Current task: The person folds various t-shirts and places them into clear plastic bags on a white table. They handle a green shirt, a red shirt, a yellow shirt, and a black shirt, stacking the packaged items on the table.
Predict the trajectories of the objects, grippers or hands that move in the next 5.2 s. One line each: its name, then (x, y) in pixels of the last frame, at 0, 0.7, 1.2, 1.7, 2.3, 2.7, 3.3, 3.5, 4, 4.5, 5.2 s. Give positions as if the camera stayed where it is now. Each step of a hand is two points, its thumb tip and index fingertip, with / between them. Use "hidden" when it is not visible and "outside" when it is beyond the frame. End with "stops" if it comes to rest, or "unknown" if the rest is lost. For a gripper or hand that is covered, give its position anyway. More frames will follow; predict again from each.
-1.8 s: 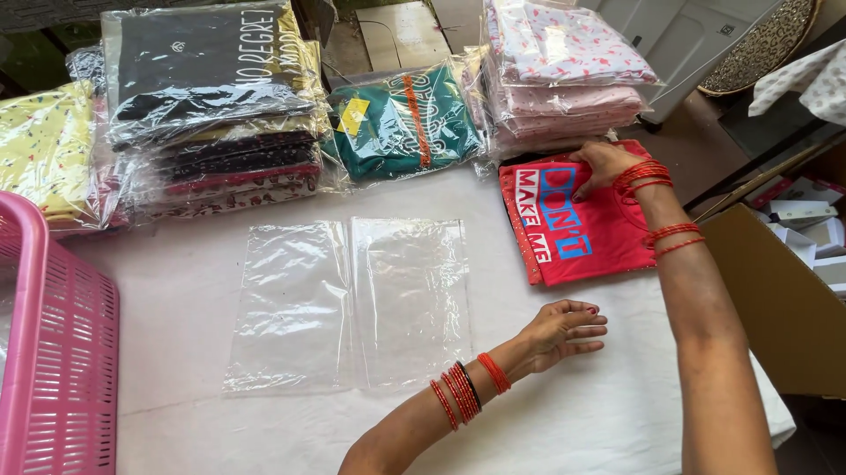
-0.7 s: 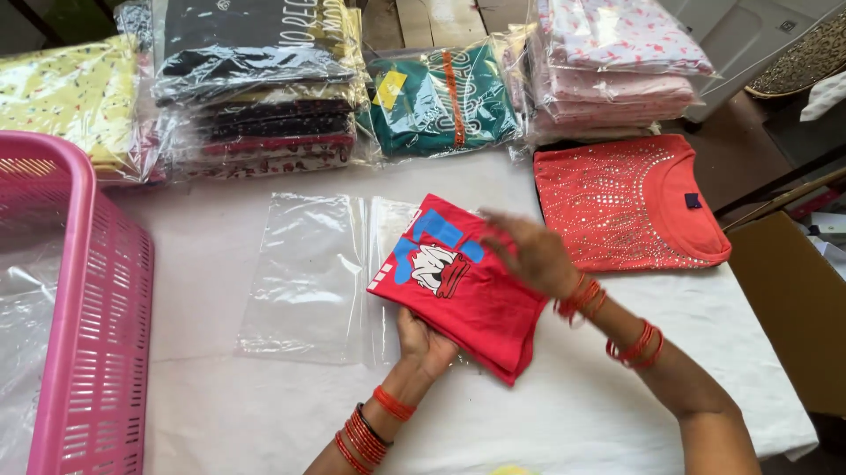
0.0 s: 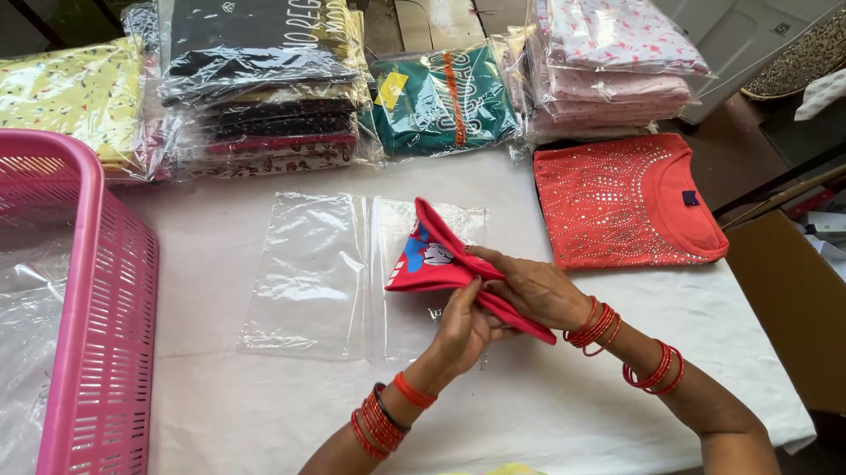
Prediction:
red printed t-shirt: (459, 273) (580, 234) (525, 258) (489, 291) (486, 309) (514, 314) (471, 298) (471, 319) (471, 341) (491, 293) (460, 270)
clear plastic bag: (365, 277) (365, 277) (367, 279) (351, 278) (376, 256) (386, 252) (382, 258) (397, 256) (372, 245) (370, 247) (395, 244)
left hand: (474, 277)/(503, 278) (463, 298)/(443, 282) (440, 296)/(444, 272) (415, 310)/(426, 283) (415, 309)/(438, 251) (417, 312)/(447, 249) (429, 324)/(462, 264) (442, 330)/(493, 280) (409, 289)/(439, 253) (387, 299)/(419, 238) (431, 294)/(455, 241)
right hand: (490, 292)/(476, 251) (596, 241)/(579, 216) (585, 282)/(554, 250) (558, 307)/(505, 287) (551, 316)/(500, 303) (544, 296)/(511, 280) (515, 316)/(478, 300) (494, 328)/(463, 310) (431, 298)/(439, 284) (503, 289)/(466, 268) (485, 269)/(470, 245)

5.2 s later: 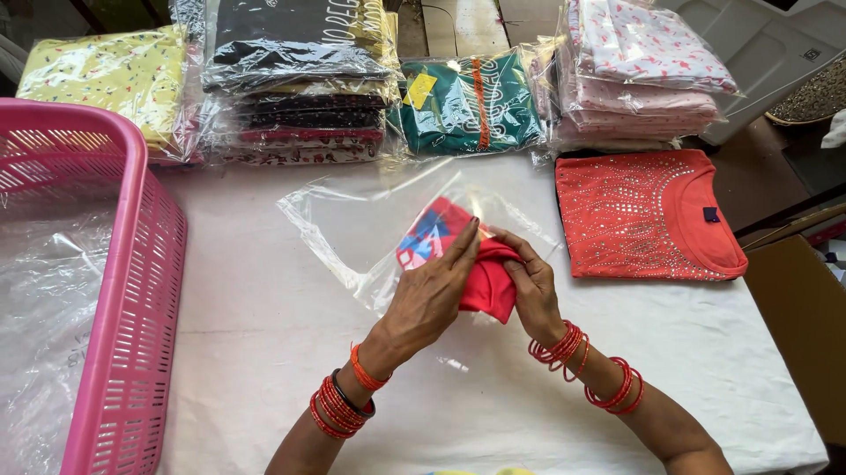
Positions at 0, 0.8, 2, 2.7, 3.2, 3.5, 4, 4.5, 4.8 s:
red printed t-shirt: (476, 267) (482, 295) (457, 233) (458, 245) (427, 254) (436, 246) (444, 237) (431, 237) (422, 229)
clear plastic bag: (412, 237) (462, 254) (446, 251) (458, 249) (440, 261) (448, 256) (454, 257) (442, 258) (429, 259)
left hand: (448, 289)/(475, 237) (482, 307)/(517, 271) (480, 337)/(517, 291) (508, 335)/(528, 295) (490, 350)/(514, 318) (494, 370)/(533, 347) (430, 376)/(467, 313) (412, 344)/(420, 330) (351, 327)/(356, 286)
right hand: (501, 267)/(487, 242) (507, 326)/(492, 299) (515, 287)/(511, 258) (411, 298)/(400, 253) (433, 271)/(416, 232) (457, 264)/(445, 229) (582, 297)/(562, 279) (546, 264)/(517, 237) (502, 314)/(484, 285)

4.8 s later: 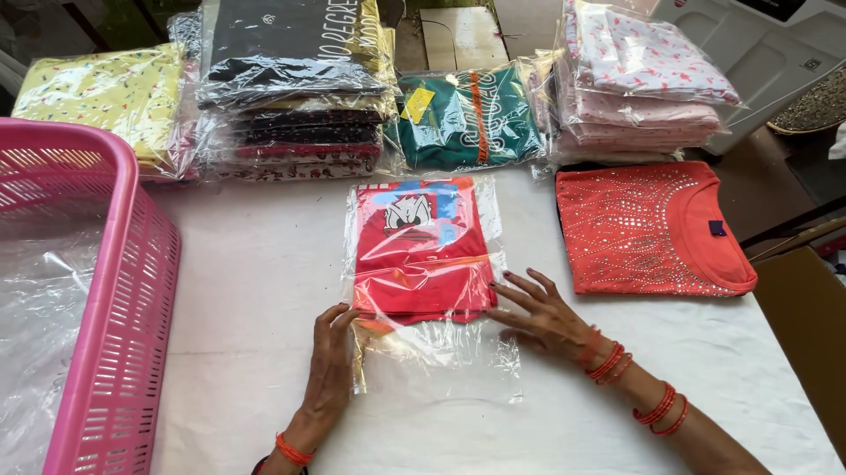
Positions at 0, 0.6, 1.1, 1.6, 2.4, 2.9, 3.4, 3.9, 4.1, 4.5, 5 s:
red printed t-shirt: (422, 251) (433, 262) (437, 272) (433, 272) (461, 250) (453, 260) (508, 91) (470, 120) (462, 114) (469, 112) (469, 112)
clear plastic bag: (428, 281) (442, 288) (437, 272) (433, 272) (468, 254) (453, 262) (515, 82) (470, 116) stops
left hand: (349, 350)/(354, 309) (373, 363)/(387, 348) (379, 338)/(381, 340) (486, 364)/(475, 314) (450, 231)/(465, 233) (386, 220)/(399, 216) (414, 106)/(419, 91) (421, 121)/(414, 118) (414, 122)/(403, 109) (455, 130)/(433, 99) (438, 146)/(409, 122)
right hand: (503, 336)/(484, 307) (527, 336)/(508, 321) (533, 302)/(541, 316) (526, 300)/(540, 310) (588, 245)/(561, 246) (565, 278)/(535, 254) (585, 111)/(612, 53) (533, 99)/(532, 87) (526, 108)/(527, 94) (506, 110)/(511, 86) (491, 128)/(502, 104)

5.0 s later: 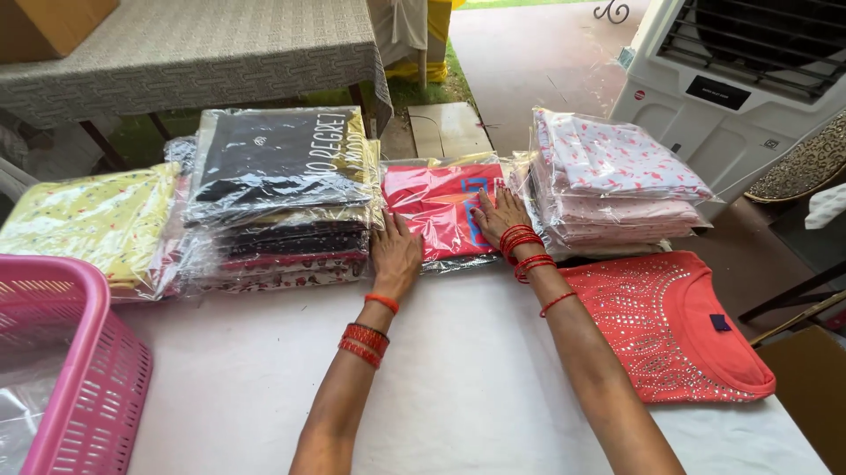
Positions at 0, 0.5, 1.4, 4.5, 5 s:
coral sequined t-shirt: (665, 329) (665, 329) (665, 329) (483, 433) (481, 438)
left hand: (421, 233)/(391, 210) (442, 326)/(422, 286) (439, 394)/(418, 384) unknown
right hand: (472, 212)/(482, 188) (534, 322)/(546, 274) (555, 334)/(579, 305) (501, 388)/(488, 348) (498, 382)/(487, 335)

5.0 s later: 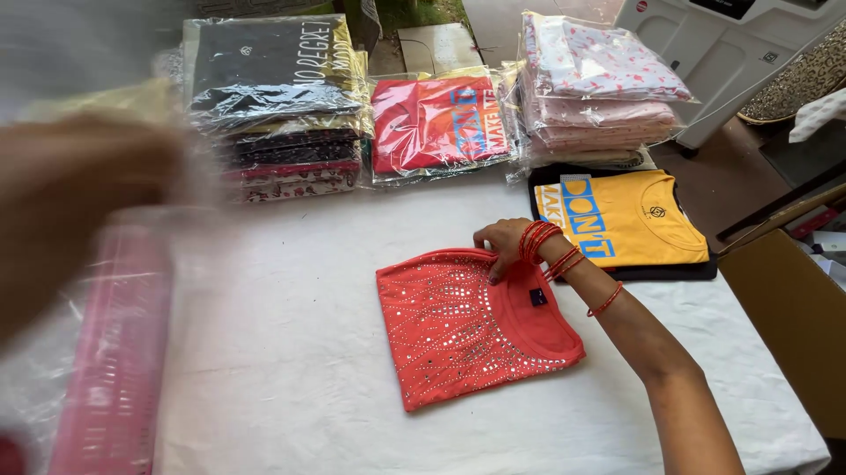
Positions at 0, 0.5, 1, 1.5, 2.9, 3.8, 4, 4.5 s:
coral sequined t-shirt: (476, 326) (476, 317) (477, 321) (479, 317) (499, 262) (490, 324) (491, 322) (490, 344)
clear plastic bag with black writing: hidden (337, 234) (341, 276) stops
right hand: (492, 283)/(482, 246) (503, 274)/(494, 252) (509, 270)/(502, 251) (495, 264)/(483, 244) (530, 297)/(523, 253) (550, 316)/(537, 316) (552, 320)/(536, 314) (560, 361)/(547, 345)

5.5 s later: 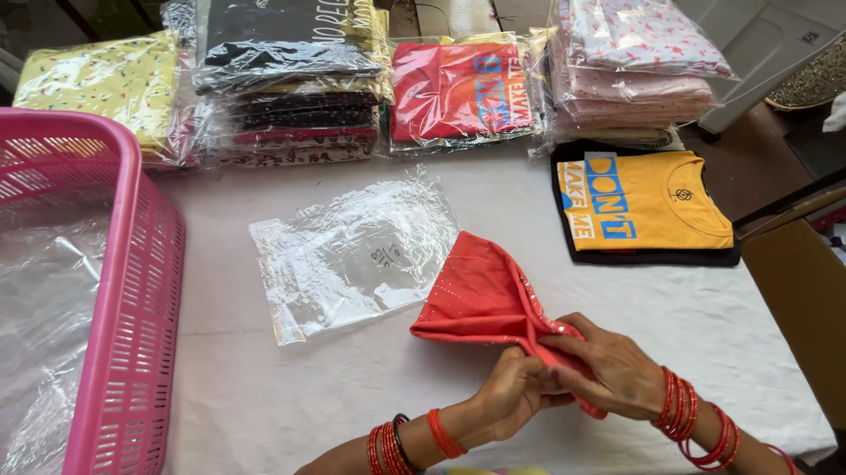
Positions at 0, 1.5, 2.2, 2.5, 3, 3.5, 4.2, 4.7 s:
coral sequined t-shirt: (496, 306) (617, 271) (628, 279) (611, 292) (591, 347) (617, 321) (541, 316) (563, 295)
clear plastic bag with black writing: (354, 256) (352, 270) (389, 278) (364, 281) (437, 288) (421, 282) (413, 271) (444, 265)
left hand: (547, 370)/(571, 356) (419, 314)/(420, 314) (500, 374)/(509, 365) (430, 361)/(430, 353) (514, 350)/(522, 309) (492, 326)/(514, 279) (496, 302)/(519, 248) (511, 332)/(552, 277)
right hand: (559, 376)/(544, 335) (683, 302)/(676, 267) (710, 320)/(693, 278) (712, 342)/(684, 293) (720, 378)/(673, 344) (706, 342)/(671, 305) (618, 365)/(591, 332) (622, 314)/(603, 282)

